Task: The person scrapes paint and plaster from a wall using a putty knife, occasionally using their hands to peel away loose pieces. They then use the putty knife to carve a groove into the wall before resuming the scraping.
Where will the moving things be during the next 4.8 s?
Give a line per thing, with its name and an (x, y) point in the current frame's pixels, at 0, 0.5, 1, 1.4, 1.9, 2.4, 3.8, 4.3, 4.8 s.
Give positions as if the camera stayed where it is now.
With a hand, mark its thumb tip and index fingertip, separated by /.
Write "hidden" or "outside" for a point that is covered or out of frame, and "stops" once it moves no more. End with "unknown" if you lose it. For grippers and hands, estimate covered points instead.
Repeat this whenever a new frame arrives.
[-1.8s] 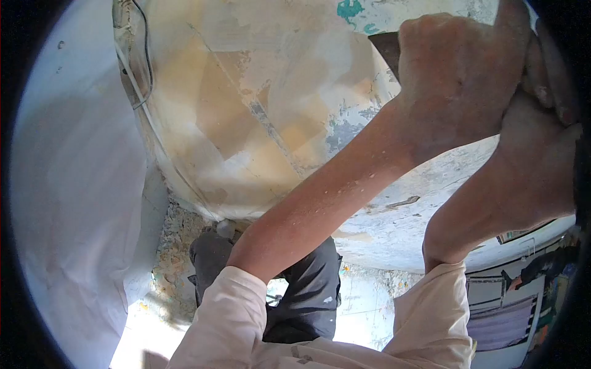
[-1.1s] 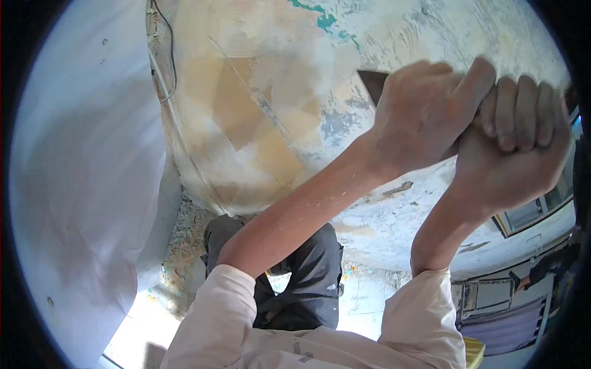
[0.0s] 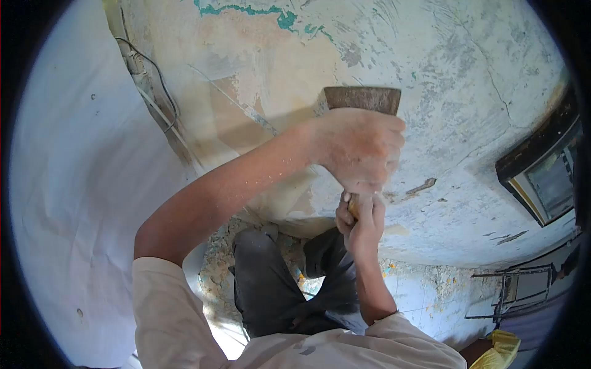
metal putty knife with wooden handle: (360, 143) (349, 122) (351, 113) (367, 141) (352, 135) (375, 165) (363, 152) (352, 148) (349, 138)
left hand: (367, 182)/(368, 165) (345, 160)/(352, 146) (348, 151)/(357, 140) (371, 180)/(373, 165) (361, 178)/(367, 167) (381, 192)/(380, 183) (368, 173)/(372, 105) (362, 173)/(374, 104) (355, 168)/(359, 98)
right hand: (361, 188)/(346, 199) (337, 174)/(327, 176) (342, 173)/(328, 180) (364, 191)/(348, 202) (352, 196)/(339, 193) (377, 214)/(356, 210) (350, 198)/(337, 190) (340, 195)/(326, 190) (338, 193)/(325, 179)

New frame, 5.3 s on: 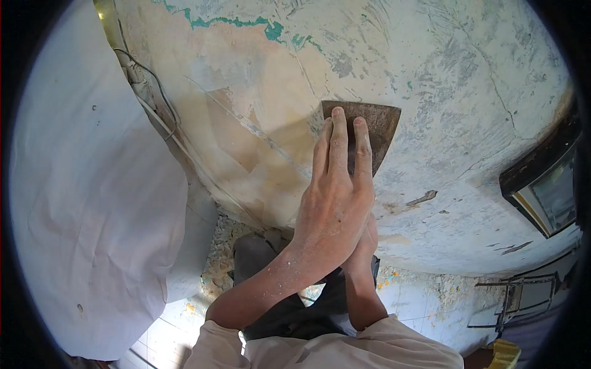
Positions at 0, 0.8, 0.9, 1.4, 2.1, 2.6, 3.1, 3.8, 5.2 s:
metal putty knife with wooden handle: (356, 159) (352, 154) (345, 132) (356, 158) (360, 158) (358, 154) (357, 147) (367, 169) (378, 249)
left hand: (360, 188)/(363, 119) (355, 172)/(359, 95) (353, 162)/(353, 83) (366, 182)/(366, 109) (367, 172)/(372, 103) (367, 163)/(367, 91) (369, 170)/(371, 96) (369, 175)/(372, 109) (304, 84)/(293, 46)
right hand: (342, 218)/(341, 202) (343, 197)/(334, 184) (343, 194)/(335, 181) (361, 198)/(344, 198) (363, 180)/(344, 198) (363, 181)/(343, 187) (368, 185)/(349, 202) (368, 198)/(350, 219) (382, 271)/(370, 282)

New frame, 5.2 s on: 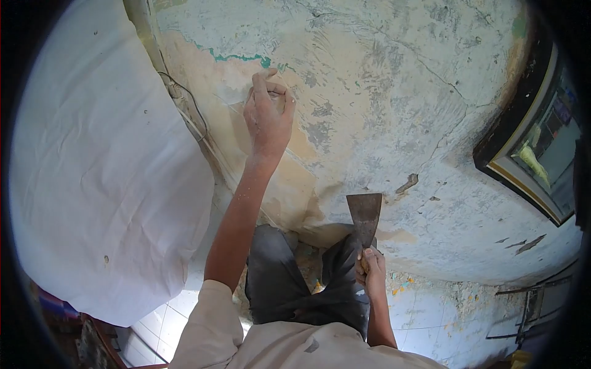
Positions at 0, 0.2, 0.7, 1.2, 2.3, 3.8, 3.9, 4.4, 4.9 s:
metal putty knife with wooden handle: (366, 227) (368, 226) (355, 225) (335, 130) (331, 120) (318, 97) (321, 107) (324, 116) (315, 113)
left hand: (287, 95)/(276, 71) (280, 105)/(271, 82) (285, 107)/(282, 78) (363, 151)/(369, 138) (362, 145)/(341, 137) (353, 126)/(331, 119) (353, 129)/(331, 122) (351, 141)/(333, 135) (344, 141)/(326, 134)
right hand: (369, 247)/(360, 259) (371, 247)/(362, 258) (359, 244)/(351, 255) (347, 167)/(336, 186) (342, 153)/(325, 173) (329, 137)/(315, 158) (328, 139)/(314, 161) (331, 152)/(317, 173) (321, 151)/(308, 170)

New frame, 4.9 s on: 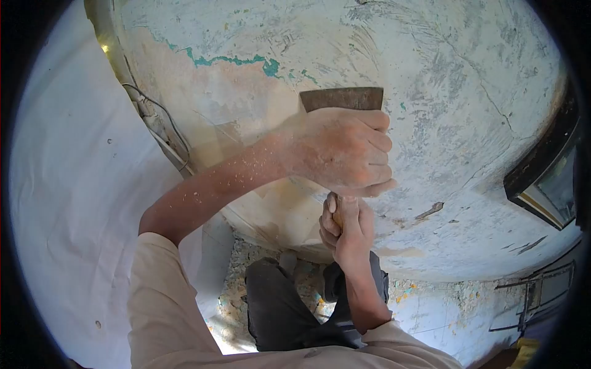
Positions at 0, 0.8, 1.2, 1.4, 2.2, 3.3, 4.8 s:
metal putty knife with wooden handle: (342, 143) (336, 132) (349, 146) (344, 133) (352, 123) (347, 108) (204, 69)
left hand: (382, 183)/(361, 175) (380, 180)/(357, 171) (383, 175)/(363, 170) (388, 170)/(367, 163) (401, 169)/(378, 164) (407, 151)/(381, 147) (246, 51)/(225, 70)
right hand: (352, 197)/(332, 218) (348, 192)/(329, 214) (357, 189)/(336, 211) (361, 185)/(341, 207) (368, 184)/(347, 208) (370, 169)/(354, 203) (238, 104)/(254, 125)

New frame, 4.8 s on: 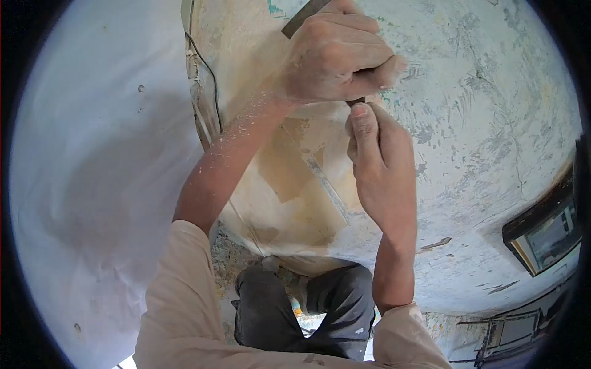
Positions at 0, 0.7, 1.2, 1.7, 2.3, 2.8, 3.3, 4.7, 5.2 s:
metal putty knife with wooden handle: (334, 55) (376, 315) (382, 328) (380, 286) (370, 241) (353, 212) (349, 210) (334, 203) (332, 192)
left hand: (398, 69)/(368, 72) (266, 238)/(274, 245) (219, 301)/(215, 294) (327, 234)/(324, 235) (322, 192)/(317, 193) (330, 192)/(333, 216) (322, 184)/(337, 203) (320, 171)/(322, 180) (309, 160)/(315, 177)
right hand: (361, 112)/(357, 136) (375, 334)/(374, 343) (383, 345)/(378, 353) (385, 306)/(371, 313) (372, 265)/(356, 275) (357, 245)/(341, 258) (351, 234)/(336, 249) (333, 229)/(318, 250) (334, 221)/(321, 243)

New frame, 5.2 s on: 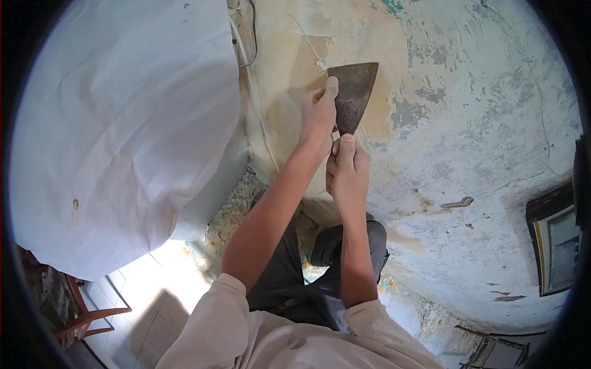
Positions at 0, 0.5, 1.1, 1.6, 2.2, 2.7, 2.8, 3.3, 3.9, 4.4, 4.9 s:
metal putty knife with wooden handle: (350, 107) (342, 97) (359, 181) (399, 233) (381, 178) (382, 179) (381, 174) (381, 177) (384, 180) (380, 177) (366, 157)
left hand: (331, 75)/(337, 95) (324, 67)/(328, 83) (339, 172)/(329, 175) (374, 225)/(377, 217) (401, 198)/(392, 189) (397, 199)/(392, 192) (394, 193)/(390, 186) (394, 194)/(390, 190) (400, 205)/(393, 196) (387, 195)/(380, 187) (376, 175)/(371, 168)
right hand: (348, 134)/(332, 156) (340, 126)/(325, 149) (352, 207)/(345, 213) (393, 254)/(381, 259) (377, 206)/(370, 211) (373, 213)/(368, 217) (370, 213)/(366, 217) (372, 205)/(366, 210) (381, 210)/(371, 216) (363, 213)/(358, 215) (353, 203)/(350, 202)

